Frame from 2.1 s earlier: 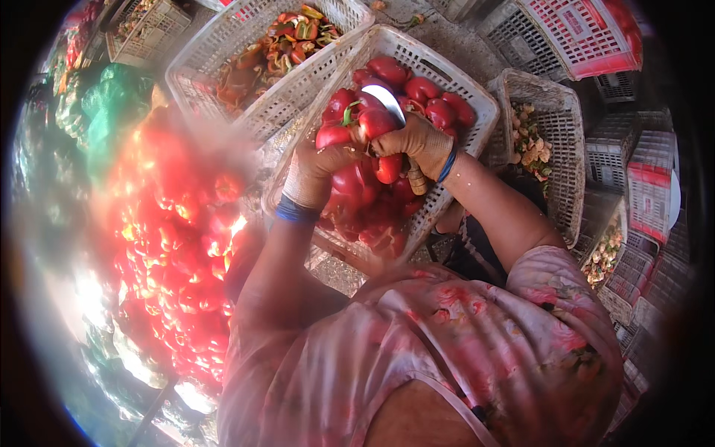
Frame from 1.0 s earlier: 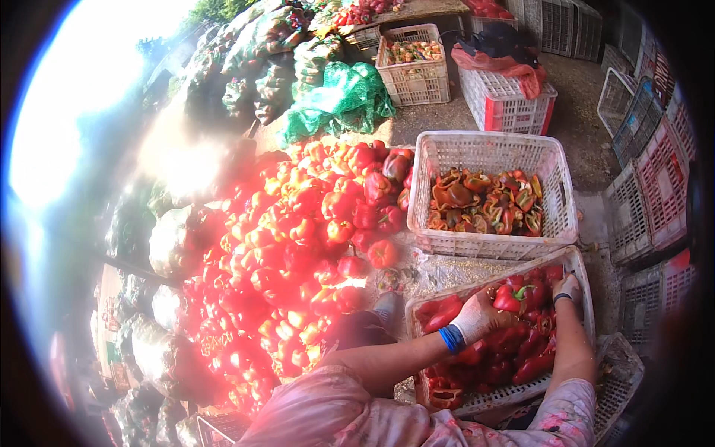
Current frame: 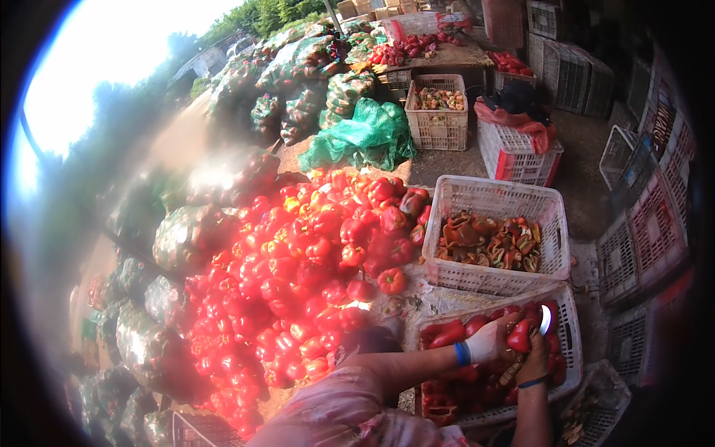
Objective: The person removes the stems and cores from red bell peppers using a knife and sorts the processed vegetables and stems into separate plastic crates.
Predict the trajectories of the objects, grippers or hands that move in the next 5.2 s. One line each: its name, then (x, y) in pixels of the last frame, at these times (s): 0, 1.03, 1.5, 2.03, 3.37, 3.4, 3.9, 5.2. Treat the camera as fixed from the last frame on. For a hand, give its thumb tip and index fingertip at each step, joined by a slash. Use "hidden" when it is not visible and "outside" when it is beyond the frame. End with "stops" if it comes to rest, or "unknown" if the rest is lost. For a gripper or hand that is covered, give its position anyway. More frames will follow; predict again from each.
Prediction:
curved knife with wooden handle: (534, 344) (597, 345) (595, 347) hidden (521, 317) (531, 319) (529, 318) (540, 337)
pale pepper core with stem: hidden (591, 326) (589, 327) (605, 419) hidden hidden hidden hidden
large red bell pepper: hidden hidden hidden hidden (494, 288) (503, 293) (511, 285) (514, 316)
left hand: (514, 355)/(525, 313) (535, 330)/(541, 305) (537, 349)/(544, 334) (487, 303)/(483, 296) (487, 314)/(488, 256) (495, 320)/(498, 261) (521, 306)/(506, 271) (512, 324)/(520, 305)
right hand: (533, 331)/(522, 332) (611, 329)/(593, 332) (609, 328)/(594, 329) (618, 408)/(609, 420) (490, 316)/(510, 277) (495, 316)/(517, 275) (523, 315)/(547, 289) (518, 340)/(519, 323)

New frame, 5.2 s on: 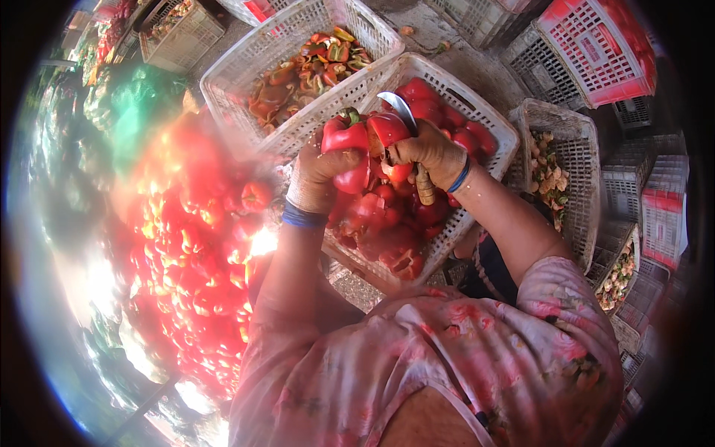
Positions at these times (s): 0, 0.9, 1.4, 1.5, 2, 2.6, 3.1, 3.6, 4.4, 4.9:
curved knife with wooden handle: (413, 140) (448, 141) hidden hidden hidden (449, 114) (429, 159) (448, 137) (505, 117) (524, 118)
large red bell pepper: (355, 143) (374, 142) (423, 155) (430, 164) (385, 126) (344, 126) (395, 149) (417, 127) hidden hidden
pale pepper core with stem: hidden hidden hidden hidden hidden hidden hidden hidden (479, 91) (517, 82)
left hand: (357, 157)/(356, 124) (393, 154)/(385, 112) (407, 175)/(410, 123) (417, 180)/(414, 125) (398, 157)/(363, 122) (368, 151)/(330, 117) (422, 183)/(390, 130) (441, 149)/(414, 105) (409, 88)/(409, 84) (411, 98)/(395, 85)
right hand: (386, 165)/(371, 145) (429, 122)/(419, 130) (446, 123)/(443, 109) (436, 130)/(436, 119) (456, 114)/(465, 98) (422, 100)/(419, 97) (409, 144)/(389, 130) (432, 116)/(414, 121) (498, 87)/(490, 96) (531, 78)/(518, 81)

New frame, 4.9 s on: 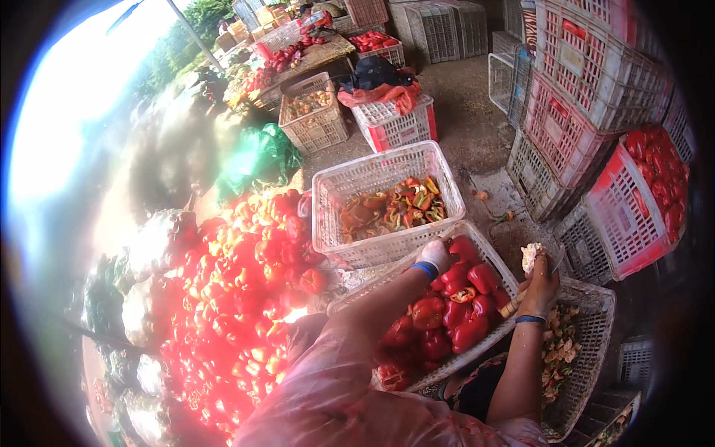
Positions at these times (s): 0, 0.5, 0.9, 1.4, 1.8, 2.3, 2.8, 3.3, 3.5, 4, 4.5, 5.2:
curved knife with wooden handle: (530, 288) (630, 298) hidden (430, 394) (422, 318) (417, 282) (411, 303) (303, 289) (358, 301) (436, 316) (429, 293) (430, 294)
red bell pepper: hidden hidden hidden hidden hidden (281, 337) (272, 331) (279, 280) (326, 290) (378, 274) (400, 283) (388, 288)
left hand: (455, 256)/(448, 243) (389, 256)/(386, 249) (326, 270)/(327, 262) (269, 299)/(264, 295) (288, 379)/(286, 383) (289, 341)/(277, 333) (277, 323)/(266, 324) (281, 302)/(275, 263) (323, 310)/(320, 272) (360, 269)/(386, 260) (398, 277)/(411, 279) (382, 271)/(402, 272)
right hand: (542, 254)/(535, 256) (623, 292)/(632, 280) unknown

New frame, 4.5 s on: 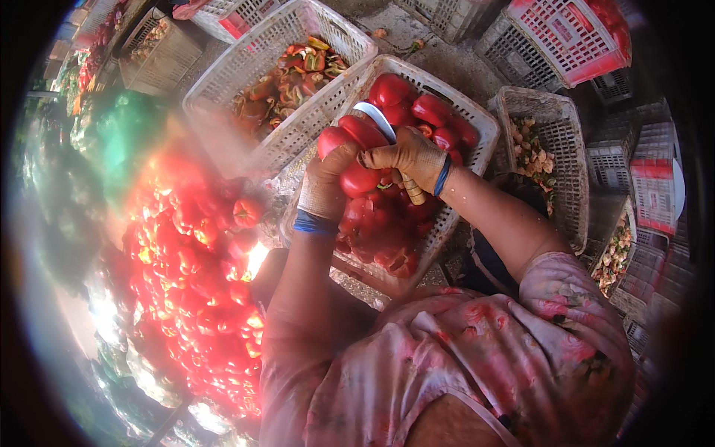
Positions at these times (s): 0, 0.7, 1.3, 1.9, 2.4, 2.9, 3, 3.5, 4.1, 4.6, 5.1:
curved knife with wooden handle: (397, 148) (398, 149) (376, 177) (392, 146) (397, 143) (399, 136) (399, 130) (384, 149) (398, 171) (554, 126) (581, 164)
red bell pepper: (353, 153) (341, 167) (322, 172) (322, 156) (325, 152) (337, 151) (335, 152) (358, 161) (363, 193) (388, 218) (378, 228)
left hand: (347, 146)/(361, 142) (325, 148)/(347, 139) (305, 142)/(321, 139) (294, 133)/(316, 133) (299, 132)/(321, 132) (308, 130)/(334, 133) (310, 129)/(336, 130) (341, 134)/(364, 132) (372, 177)/(377, 157) (395, 230)/(389, 202) (403, 244)/(394, 216)
right hand: (362, 167)/(354, 139) (373, 152)/(367, 141) (372, 195)/(356, 175) (372, 166)/(373, 155) (380, 148)/(374, 133) (376, 129)/(366, 131) (376, 130)/(365, 131) (359, 185)/(366, 153) (378, 198)/(376, 184) (531, 116)/(522, 107) (565, 165)/(574, 162)

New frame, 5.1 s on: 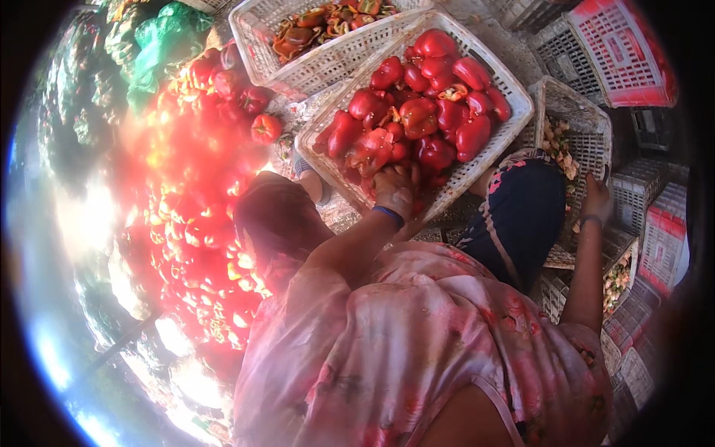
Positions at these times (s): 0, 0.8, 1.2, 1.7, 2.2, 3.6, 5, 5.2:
curved knife with wooden handle: (604, 184) (531, 39) (497, 104) (470, 95) (456, 103) (441, 94) (470, 126) (463, 143)
orange-red bell pepper: hidden hidden (290, 250) (297, 251) (296, 254) (384, 57) (407, 96) (395, 104)
cut piece of red pepper: hidden hidden hidden hidden hidden hidden (448, 114) (446, 141)
left hand: (413, 193)/(411, 163) (206, 177)/(212, 169) (296, 238)/(295, 243) (302, 237)/(296, 242) (299, 239)/(293, 244) (389, 84)/(364, 32) (381, 82)/(418, 72) (388, 93)/(413, 76)
right hand: (589, 178)/(599, 180) (526, 21)/(513, 17) (486, 85)/(482, 89) (455, 80)/(453, 83) (438, 87)/(441, 92) (430, 72)/(411, 77) (430, 142)/(433, 91) (456, 160)/(450, 106)

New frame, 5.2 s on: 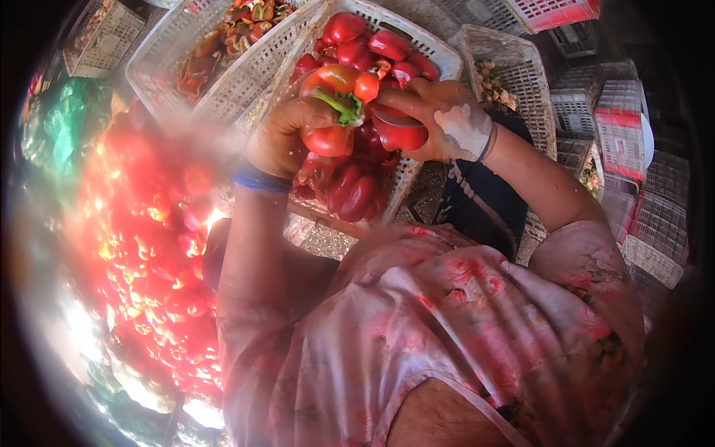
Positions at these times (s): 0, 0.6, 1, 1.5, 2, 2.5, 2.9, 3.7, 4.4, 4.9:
curved knife with wooden handle: (411, 123) (382, 154) (409, 84) (386, 68) (387, 82) (395, 84) (399, 74) (549, 130) (531, 79) (537, 105)
orange-red bell pepper: (333, 110) (270, 77) (304, 79) (347, 88) (349, 95) (366, 109) (351, 100) (403, 125) (400, 120) (377, 137)
cut piece of red pepper: (399, 129) (381, 169) (389, 164) (389, 164) (389, 164) (389, 164) (389, 164) hidden hidden hidden
left hand: (323, 101)/(340, 72) (265, 76)/(278, 55) (315, 83)/(296, 58) (339, 91)/(337, 64) (342, 83)/(353, 72) (345, 83)/(359, 65) (337, 76)/(356, 60) (404, 143)/(385, 125) (409, 134)/(403, 117) (380, 165)/(372, 153)
right hand: (409, 142)/(386, 90) (380, 157)/(379, 153) (374, 94)/(374, 91) (345, 102)/(357, 58) (347, 92)/(353, 70) (365, 104)/(357, 86) (380, 60)/(362, 60) (537, 127)/(543, 123) (518, 73)/(517, 59) (528, 100)/(524, 91)

